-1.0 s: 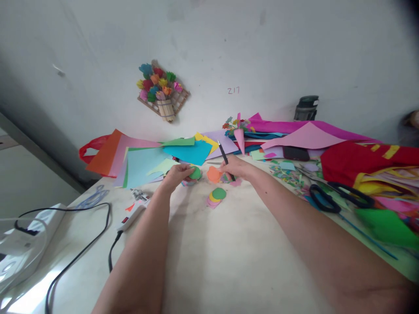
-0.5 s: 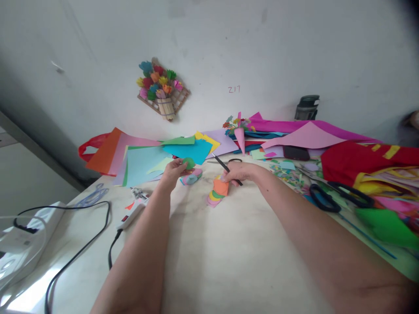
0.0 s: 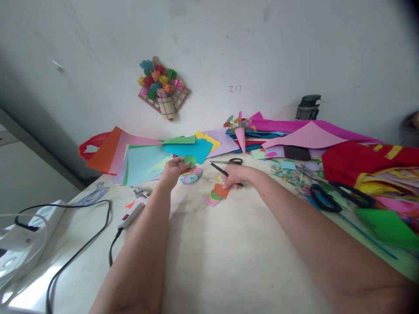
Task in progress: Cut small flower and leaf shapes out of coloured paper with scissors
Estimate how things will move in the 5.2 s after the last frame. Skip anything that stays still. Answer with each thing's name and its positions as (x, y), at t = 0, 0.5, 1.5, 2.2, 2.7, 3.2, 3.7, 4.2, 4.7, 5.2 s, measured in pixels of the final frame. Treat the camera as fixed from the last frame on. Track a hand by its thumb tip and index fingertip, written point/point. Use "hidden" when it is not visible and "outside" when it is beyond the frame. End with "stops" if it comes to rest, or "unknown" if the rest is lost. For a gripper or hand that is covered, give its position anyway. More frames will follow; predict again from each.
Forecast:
black pen: (225, 174) (225, 161) (228, 155) (236, 155) (226, 165) (225, 170) (226, 167) (229, 169) (233, 170) (233, 164)
round light green paper piece: (190, 161) (196, 162) (211, 163) (210, 166) (208, 166) (210, 167) (209, 168) (208, 168) (214, 168) (215, 170)
left hand: (193, 163)/(188, 162) (198, 164)/(191, 165) (211, 163)/(206, 166) (211, 164)/(205, 166) (208, 167)/(204, 167) (210, 168)/(207, 168) (209, 166)/(206, 168) (207, 166)/(205, 168) (213, 167)/(210, 170) (215, 168)/(210, 173)
right hand: (224, 190)/(228, 187) (217, 172)/(221, 174) (216, 164)/(218, 166) (231, 164)/(230, 167) (232, 179)/(229, 172) (230, 181)/(228, 174) (231, 178)/(230, 177) (237, 180)/(236, 175) (238, 184)/(244, 179) (239, 175)/(242, 176)

